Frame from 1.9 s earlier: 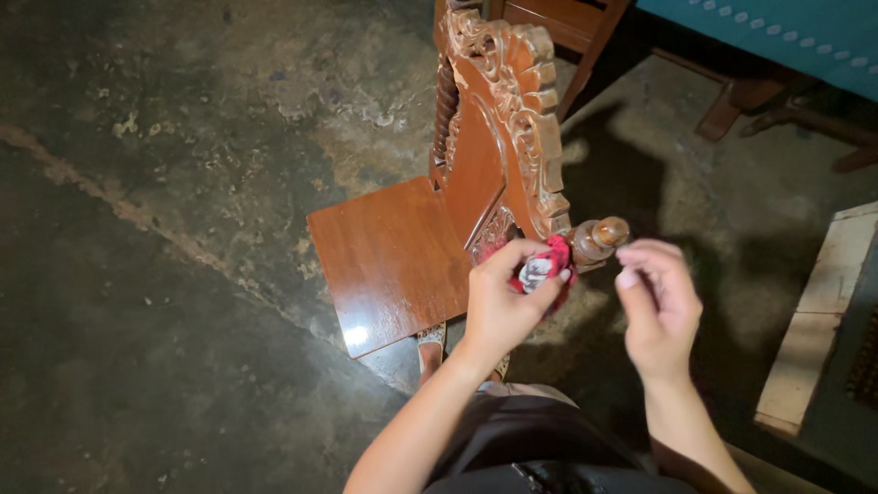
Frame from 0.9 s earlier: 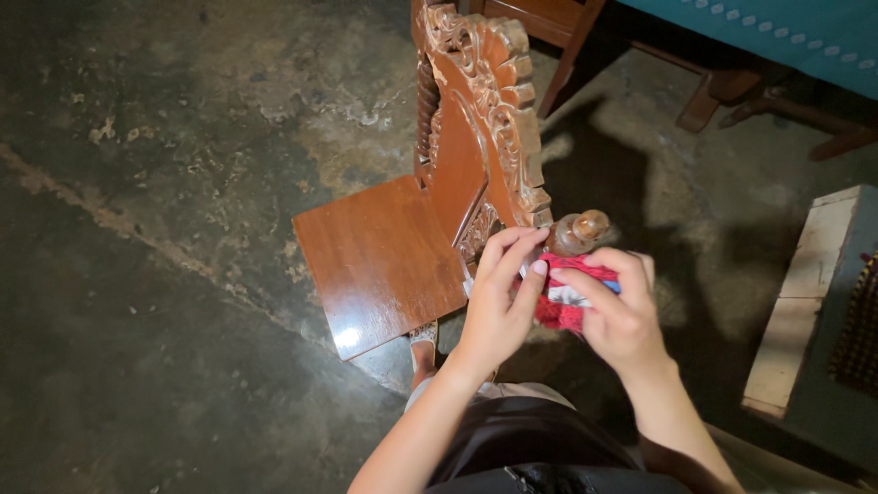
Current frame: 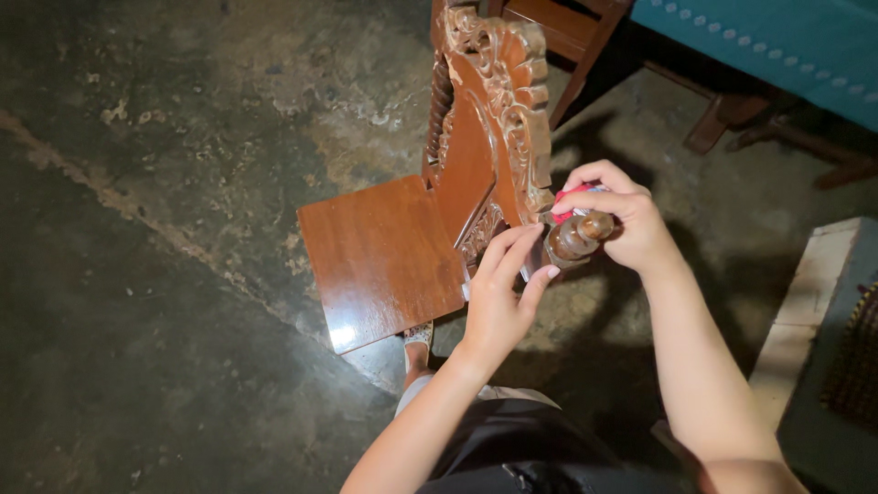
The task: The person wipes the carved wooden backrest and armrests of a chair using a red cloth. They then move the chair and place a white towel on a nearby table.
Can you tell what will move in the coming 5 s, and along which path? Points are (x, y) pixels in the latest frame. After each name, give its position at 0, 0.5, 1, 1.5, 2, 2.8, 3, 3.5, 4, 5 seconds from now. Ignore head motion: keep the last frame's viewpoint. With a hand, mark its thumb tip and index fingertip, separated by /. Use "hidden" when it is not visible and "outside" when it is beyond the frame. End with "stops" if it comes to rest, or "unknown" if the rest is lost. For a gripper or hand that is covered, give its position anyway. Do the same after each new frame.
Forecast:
red cloth with white and blue patch: (573, 202) (587, 283) (556, 267) (451, 268) (511, 270) (526, 254) (498, 277) (403, 139) (417, 84) (435, 138)
left hand: (555, 269)/(540, 226) (547, 268)/(536, 227) (559, 295)/(554, 252) (535, 206)/(554, 177) (534, 216)/(548, 195) (510, 260)/(520, 239) (493, 254)/(491, 238) (403, 139)/(397, 123) (452, 85)/(446, 47) (443, 106)/(443, 89)
right hand: (576, 225)/(559, 208) (613, 250)/(596, 238) (554, 299)/(563, 272) (594, 212)/(599, 186) (599, 194)/(590, 178) (577, 192)/(553, 171) (574, 192)/(546, 169) (522, 153)/(519, 132) (512, 155)/(533, 130) (505, 160)/(527, 138)

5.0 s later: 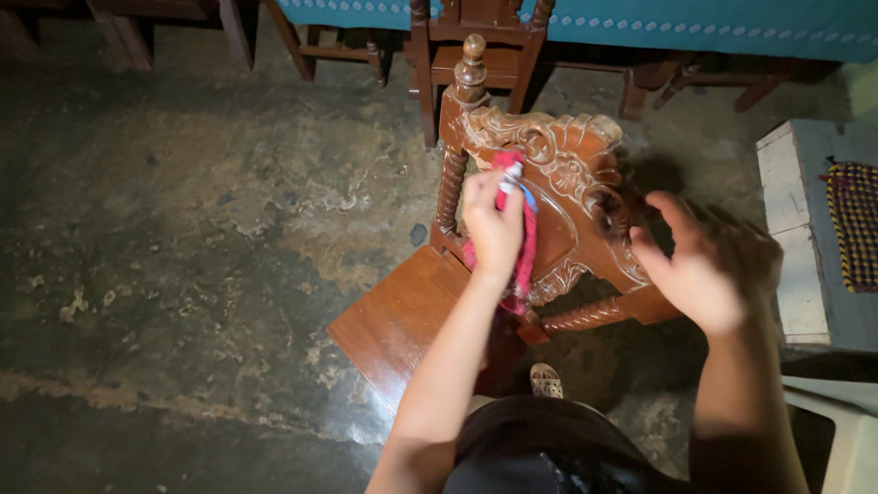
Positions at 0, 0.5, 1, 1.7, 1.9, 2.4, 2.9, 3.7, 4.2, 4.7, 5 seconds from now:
red cloth with white and blue patch: (516, 220) (469, 207) (511, 176) (515, 192) (510, 226) (549, 231) (505, 220) (517, 237) (540, 230) (555, 222) (540, 227)
left hand: (512, 188)/(507, 172) (524, 184)/(519, 153) (526, 194)/(516, 160) (542, 203)/(534, 176) (568, 235)/(562, 206) (570, 239)/(566, 207) (550, 231)/(550, 203) (576, 247)/(579, 218) (556, 237)/(567, 207) (560, 230)/(572, 201) (567, 235)/(584, 200)

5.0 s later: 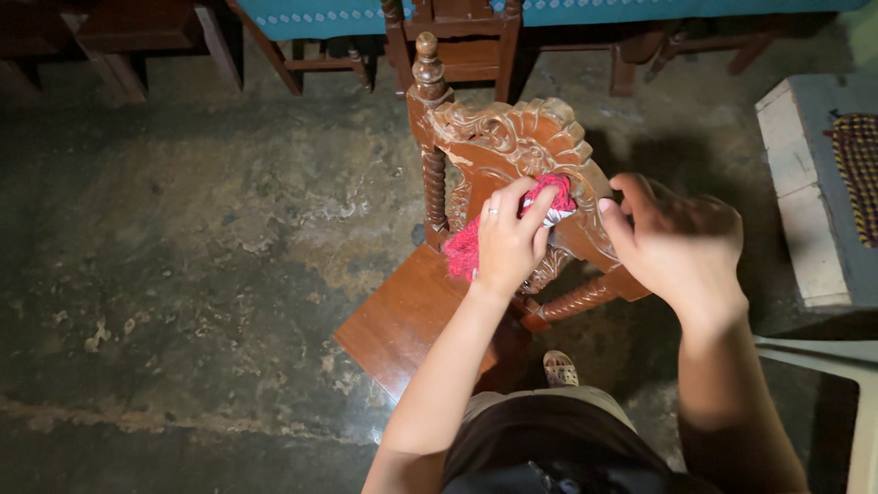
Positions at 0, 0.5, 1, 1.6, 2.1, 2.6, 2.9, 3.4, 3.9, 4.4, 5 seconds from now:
red cloth with white and blue patch: (514, 220) (542, 225) (545, 214) (548, 227) (547, 219) (542, 232) (555, 227) (496, 229) (511, 227) (523, 230) (533, 223)
left hand: (543, 224)/(554, 187) (552, 229)/(555, 192) (568, 231)/(567, 186) (566, 231)/(574, 194) (560, 239)/(564, 206) (545, 222)/(537, 198) (561, 215)/(571, 194) (582, 221)/(583, 192) (566, 230)/(571, 210) (564, 235)/(569, 216) (570, 225)/(572, 208)
right hand: (608, 199)/(618, 191) (610, 203)/(621, 197) (606, 202)/(621, 197) (608, 203)/(632, 211) (606, 203)/(627, 208) (609, 200)/(631, 206) (611, 202)/(628, 203) (610, 195)/(635, 210) (610, 199)/(629, 206) (614, 200)/(630, 209) (616, 198)/(631, 199)

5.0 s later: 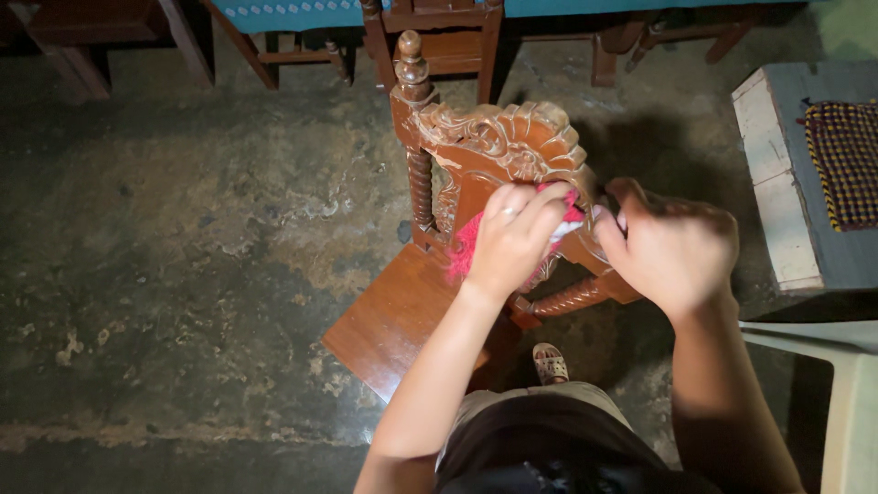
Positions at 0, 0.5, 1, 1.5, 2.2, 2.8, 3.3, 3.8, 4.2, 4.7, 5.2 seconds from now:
red cloth with white and blue patch: (521, 226) (529, 235) (497, 249) (521, 229) (541, 233) (510, 234) (519, 232) (537, 235) (536, 253) (532, 232) (535, 235)
left hand: (559, 228)/(560, 211) (557, 221)/(548, 217) (542, 262)/(548, 232) (547, 232)/(544, 192) (554, 230)/(546, 176) (552, 225)/(560, 189) (549, 222)/(551, 185) (564, 220)/(549, 184) (551, 237)/(545, 205) (560, 215)/(552, 178) (562, 226)/(545, 190)

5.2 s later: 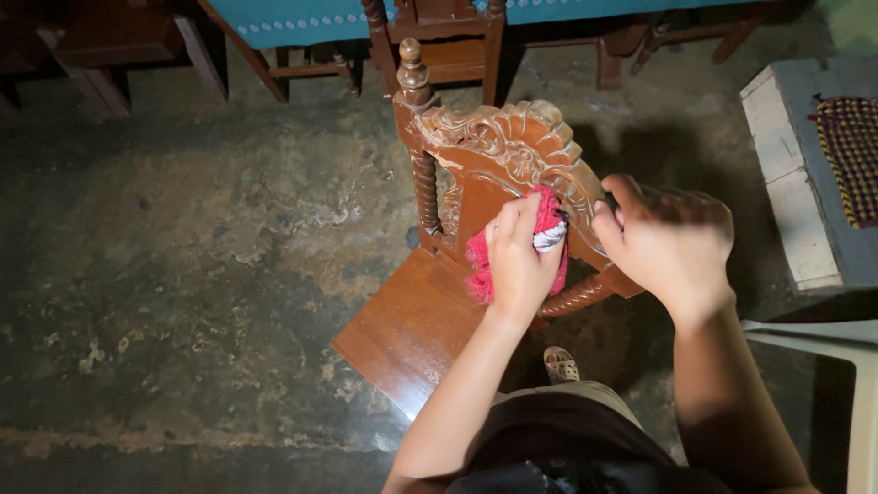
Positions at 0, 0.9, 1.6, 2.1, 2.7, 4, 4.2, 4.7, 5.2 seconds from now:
red cloth with white and blue patch: (532, 237) (540, 234) (509, 256) (551, 255) (530, 249) (549, 248) (528, 250) (541, 267) (539, 260)
left hand: (560, 229)/(542, 194) (549, 215)/(531, 185) (556, 265)/(555, 239) (557, 249)/(555, 222) (562, 261)/(560, 214) (552, 255)/(552, 213) (560, 262)/(553, 220) (571, 281)/(568, 249) (576, 279)/(566, 236)
right hand: (604, 197)/(613, 196) (605, 197)/(611, 194) (609, 192)/(618, 200) (606, 197)/(607, 190) (609, 203)/(608, 190) (602, 201)/(603, 190) (607, 206)/(599, 191) (588, 202)/(580, 195) (592, 206)/(579, 204)

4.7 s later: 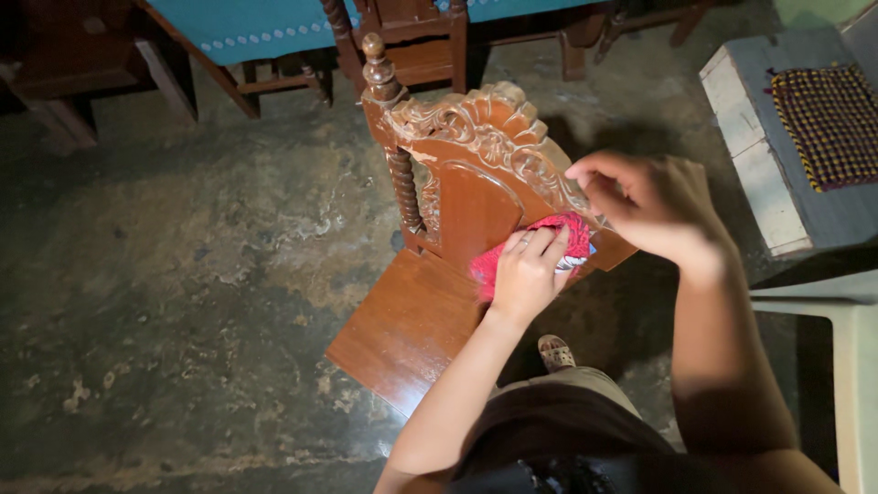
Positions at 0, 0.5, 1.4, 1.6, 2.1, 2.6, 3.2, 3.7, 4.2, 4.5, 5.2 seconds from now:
red cloth with white and blue patch: (542, 250) (540, 243) (552, 247) (553, 252) (513, 252) (572, 272) (536, 251) (528, 246) (523, 248) (554, 259) (546, 250)
left hand: (573, 262)/(568, 230) (577, 259)/(564, 217) (574, 269)/(573, 234) (561, 261)/(549, 242) (573, 225)/(568, 195) (578, 221)/(584, 198) (576, 222)/(579, 205) (577, 230)/(582, 209) (577, 226)/(584, 211) (607, 244)/(616, 227) (590, 231)/(604, 196)
right hand: (586, 178)/(577, 173) (590, 181)/(577, 182) (623, 181)/(588, 183) (621, 184)/(587, 188) (634, 168)/(603, 156) (631, 169)/(603, 161) (633, 170)/(609, 160) (631, 173)/(609, 164) (627, 173)/(606, 165) (632, 172)/(610, 161) (646, 169)/(635, 160)

